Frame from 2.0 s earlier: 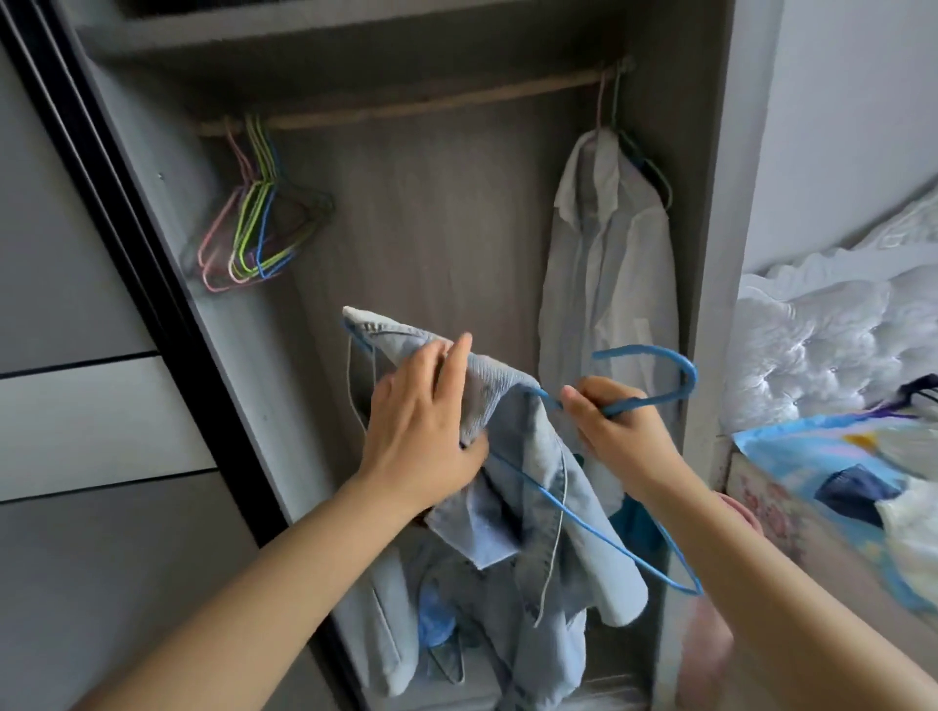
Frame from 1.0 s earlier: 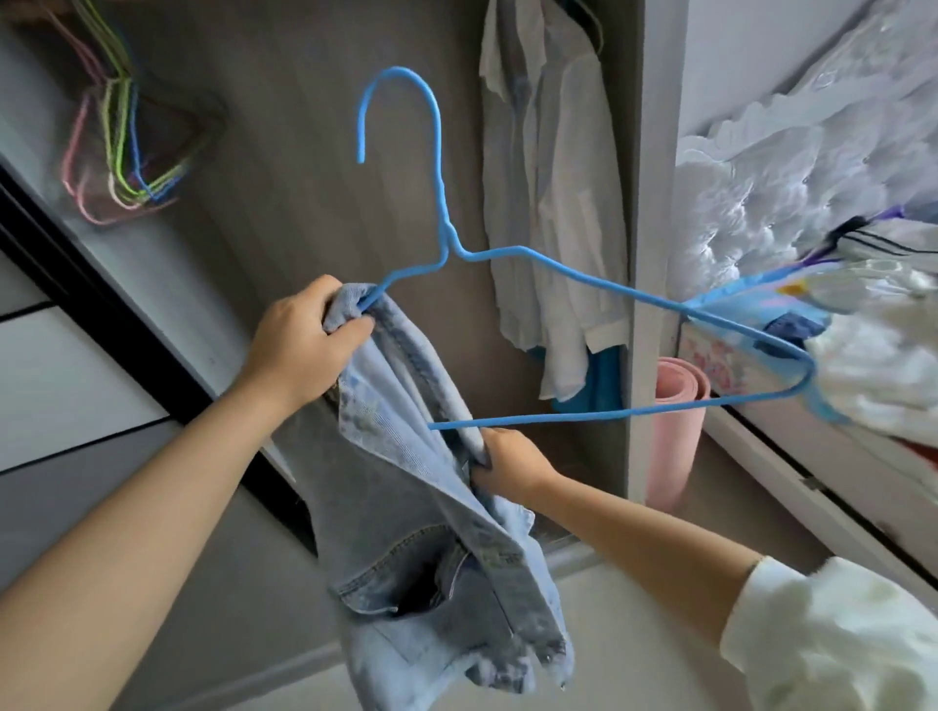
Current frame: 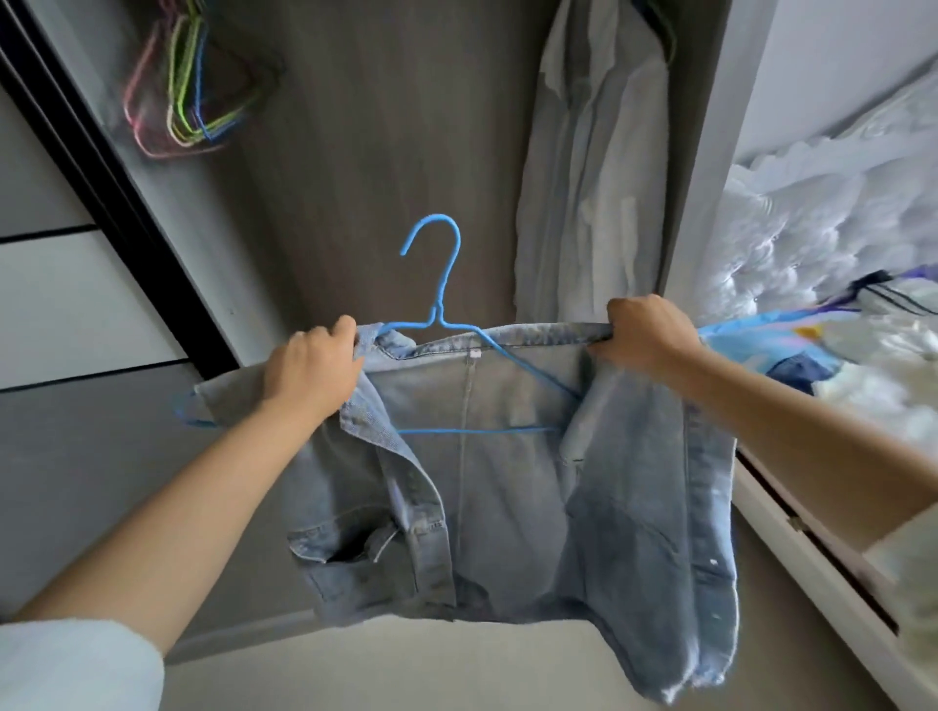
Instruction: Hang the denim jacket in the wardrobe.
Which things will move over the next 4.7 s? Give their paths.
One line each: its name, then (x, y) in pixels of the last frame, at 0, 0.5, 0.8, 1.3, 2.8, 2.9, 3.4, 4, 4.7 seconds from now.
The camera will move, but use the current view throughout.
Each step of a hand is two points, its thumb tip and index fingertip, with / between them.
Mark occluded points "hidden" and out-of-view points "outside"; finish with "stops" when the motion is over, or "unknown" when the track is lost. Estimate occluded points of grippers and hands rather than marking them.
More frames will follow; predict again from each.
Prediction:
light denim jacket: (506, 484) (492, 418) (510, 382) (528, 397) (563, 362) (559, 356) (552, 249) (579, 134) (585, 159)
blue wire hanger: (440, 359) (469, 240) (480, 176) (528, 157) (583, 107) (578, 102) (506, 29) outside outside
left hand: (340, 388)/(327, 359) (375, 252)/(344, 255) (389, 187)/(349, 202) (429, 192)/(398, 176) (525, 123)/(470, 140) (529, 118)/(477, 121) (419, 33)/(403, 39) outside outside
right hand: (593, 337)/(618, 327) (551, 320)/(563, 270) (598, 218)/(659, 134) (575, 165)/(630, 180) (646, 160)/(697, 180) (640, 137)/(686, 161) (570, 75)/(579, 80) outside outside

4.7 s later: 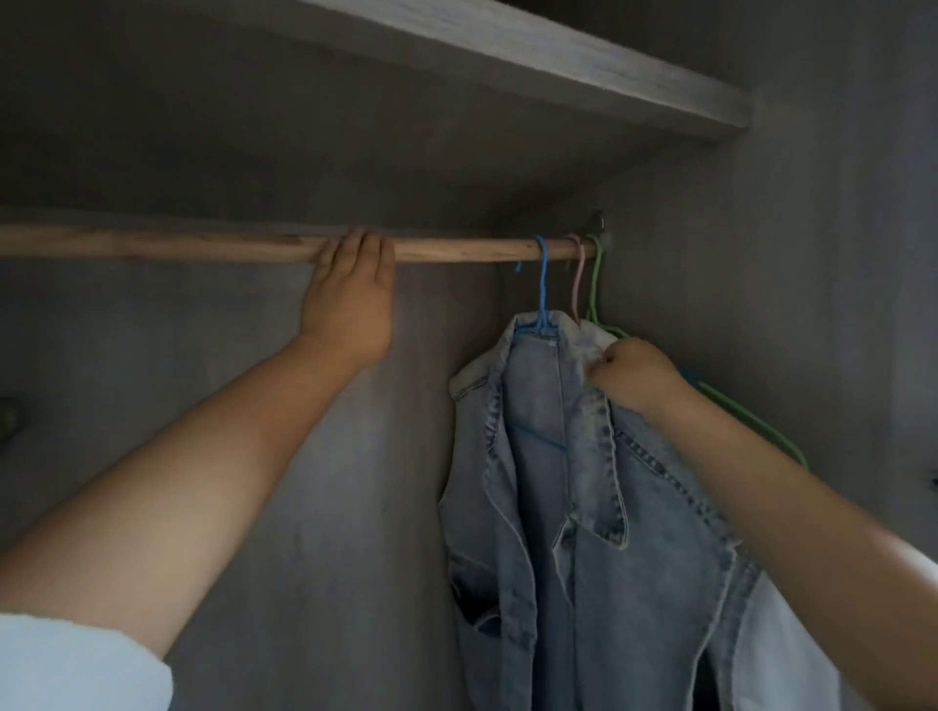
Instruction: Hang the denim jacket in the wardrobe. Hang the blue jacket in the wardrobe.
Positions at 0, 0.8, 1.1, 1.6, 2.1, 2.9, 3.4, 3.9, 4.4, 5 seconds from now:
light denim jacket: (579, 528) (563, 556) (563, 556) hidden hidden hidden hidden hidden hidden hidden
blue wire hanger: (541, 330) (580, 338) hidden hidden hidden hidden hidden hidden hidden hidden
left hand: (377, 298)/(372, 238) (812, 594)/(769, 608) outside unknown
right hand: (596, 359)/(590, 348) outside unknown

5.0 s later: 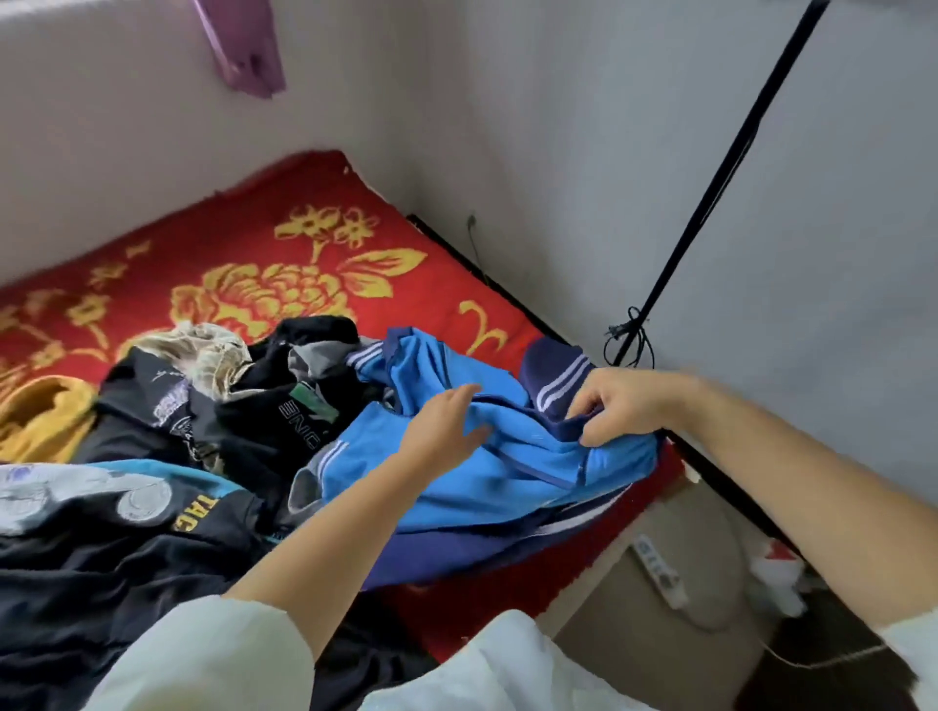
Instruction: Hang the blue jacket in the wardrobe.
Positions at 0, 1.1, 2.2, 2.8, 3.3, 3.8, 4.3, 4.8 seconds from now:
blue jacket with navy striped sleeves: (484, 462) (536, 422) (495, 426) (411, 426) (266, 380) (197, 475) hidden hidden
left hand: (487, 421)/(477, 380) (442, 363)/(474, 326) (338, 209)/(291, 177) (24, 306)/outside outside outside unknown
right hand: (589, 443)/(599, 438) (636, 171)/(576, 176) (685, 290)/(703, 297) (531, 285)/(528, 293) (263, 65)/(282, 123) (132, 116)/(124, 81) unknown

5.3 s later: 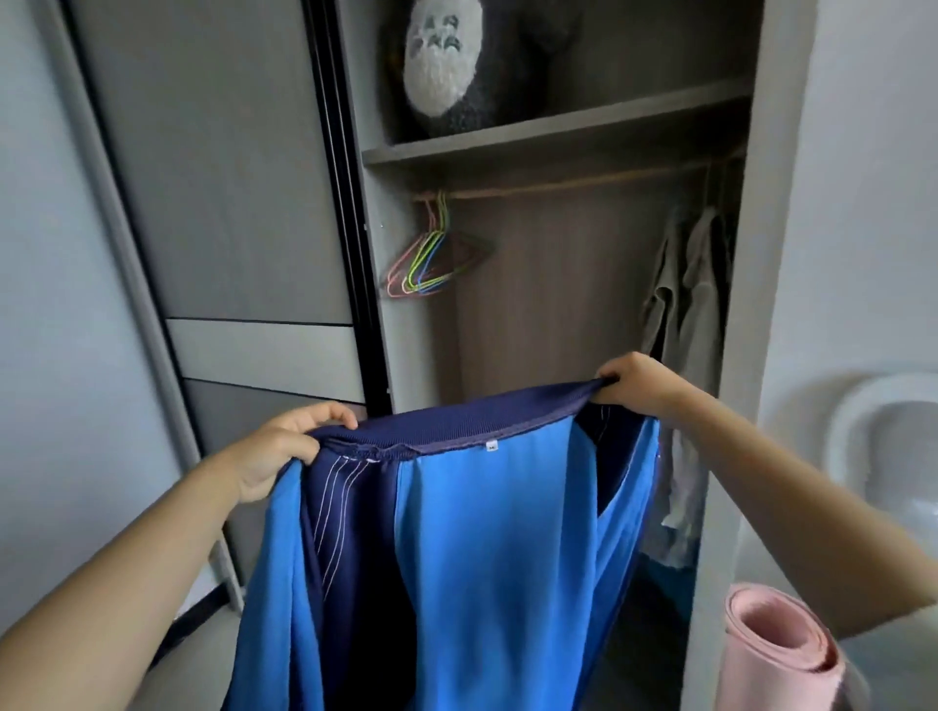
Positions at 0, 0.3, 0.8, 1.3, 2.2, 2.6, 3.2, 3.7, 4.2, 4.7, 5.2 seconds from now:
blue jacket with navy striped sleeves: (454, 557) (439, 456) (429, 386) (391, 355) (367, 343) (369, 348) (406, 428) (444, 492) (472, 537) (466, 505) (465, 494)
blue wire hanger: (429, 261) (429, 261) (429, 261) (429, 261) (448, 248) (468, 313) (503, 376) (544, 456) (544, 486) (545, 510) (522, 479)
left hand: (310, 469)/(355, 438) (339, 429)/(342, 406) (356, 313)/(360, 310) (356, 277)/(362, 277) (363, 271)/(366, 276) (361, 276)/(365, 277) (412, 356)/(414, 358) (461, 417)/(460, 415) (503, 440)/(505, 438) (520, 446)/(521, 433) (514, 444)/(490, 438)
right hand: (590, 399)/(597, 403) (514, 348)/(517, 348) (476, 341)/(475, 336) (452, 337)/(456, 339) (451, 247)/(448, 253) (478, 305)/(475, 307) (528, 379)/(505, 367) (566, 443)/(541, 442) (570, 465)/(549, 463) (578, 481)/(562, 472) (549, 452)/(541, 451)

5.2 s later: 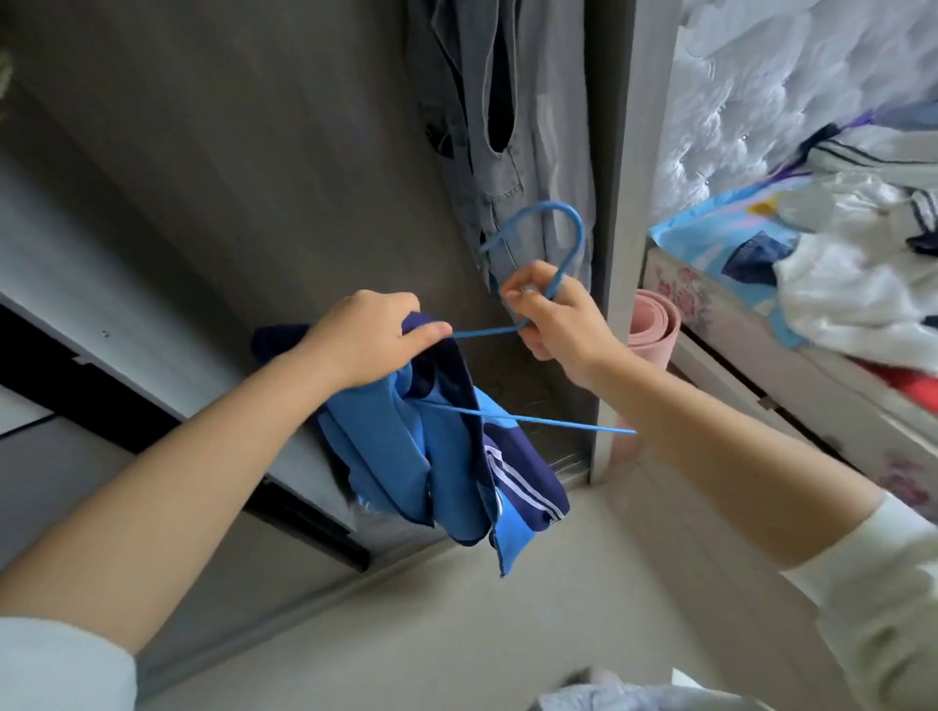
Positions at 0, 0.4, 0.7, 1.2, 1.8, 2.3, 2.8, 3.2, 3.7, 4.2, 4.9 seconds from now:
blue jacket with navy striped sleeves: (425, 440) (415, 456) (375, 501) (382, 567) (378, 526) (350, 506) (322, 446) (308, 434) (420, 466) (421, 448) (319, 471)
blue wire hanger: (506, 359) (433, 242) (362, 242) (355, 499) (329, 459) (315, 366) (241, 270) (187, 260) (288, 329) (320, 278) (186, 219)
left hand: (445, 314)/(399, 330) (363, 273)/(360, 305) (297, 296)/(289, 339) (275, 478)/(236, 514) (242, 433)/(207, 476) (248, 363)/(235, 410) (136, 259)/(113, 326) (132, 263)/(116, 327) (247, 382)/(239, 389) (280, 313)/(262, 337) (119, 201)/(125, 268)
right hand: (509, 294)/(510, 300) (506, 430)/(500, 426) (441, 480)/(456, 493) (486, 398)/(507, 416) (462, 348)/(495, 359) (419, 339)/(426, 365) (378, 279)/(419, 257) (284, 245)/(341, 249) (353, 273)/(411, 277) (410, 241)/(468, 243) (406, 247)/(469, 237)

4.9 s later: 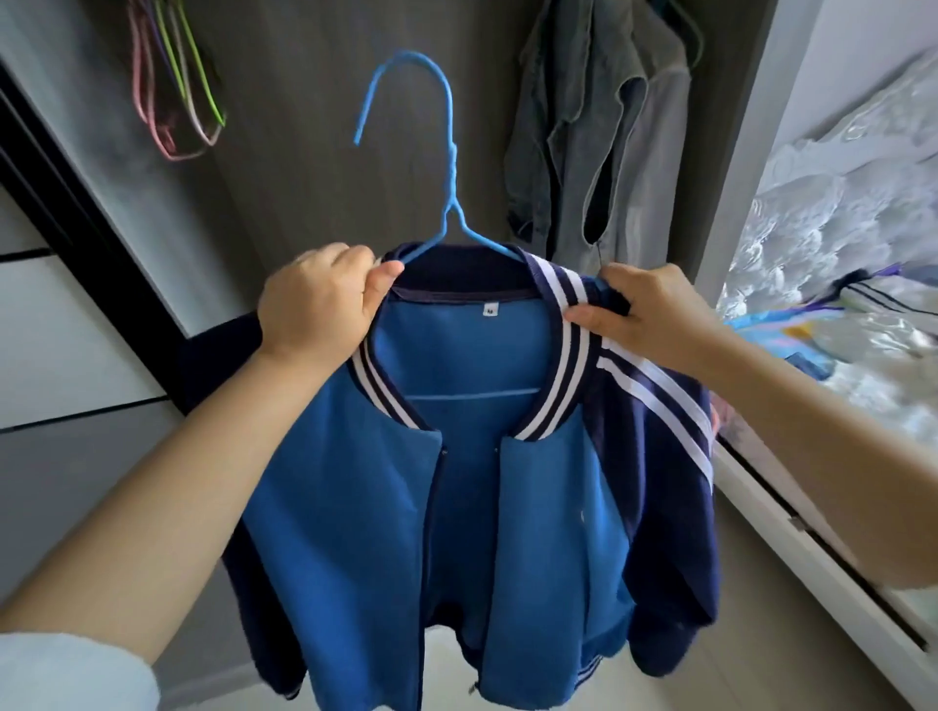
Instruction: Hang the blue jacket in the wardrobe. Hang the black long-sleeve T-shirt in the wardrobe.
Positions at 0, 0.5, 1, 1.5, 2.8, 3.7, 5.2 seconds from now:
blue jacket with navy striped sleeves: (462, 476) (498, 391) (454, 259) (509, 159) (518, 183) hidden hidden
blue wire hanger: (454, 257) (452, 180) (412, 3) outside outside hidden hidden
left hand: (387, 236)/(346, 283) (367, 262)/(312, 277) (308, 91)/(293, 94) (364, 48)/(361, 38) (465, 68)/(464, 46) outside outside
right hand: (562, 305)/(616, 306) (575, 194)/(637, 219) (531, 21)/(574, 41) outside (556, 49)/(591, 21) outside outside

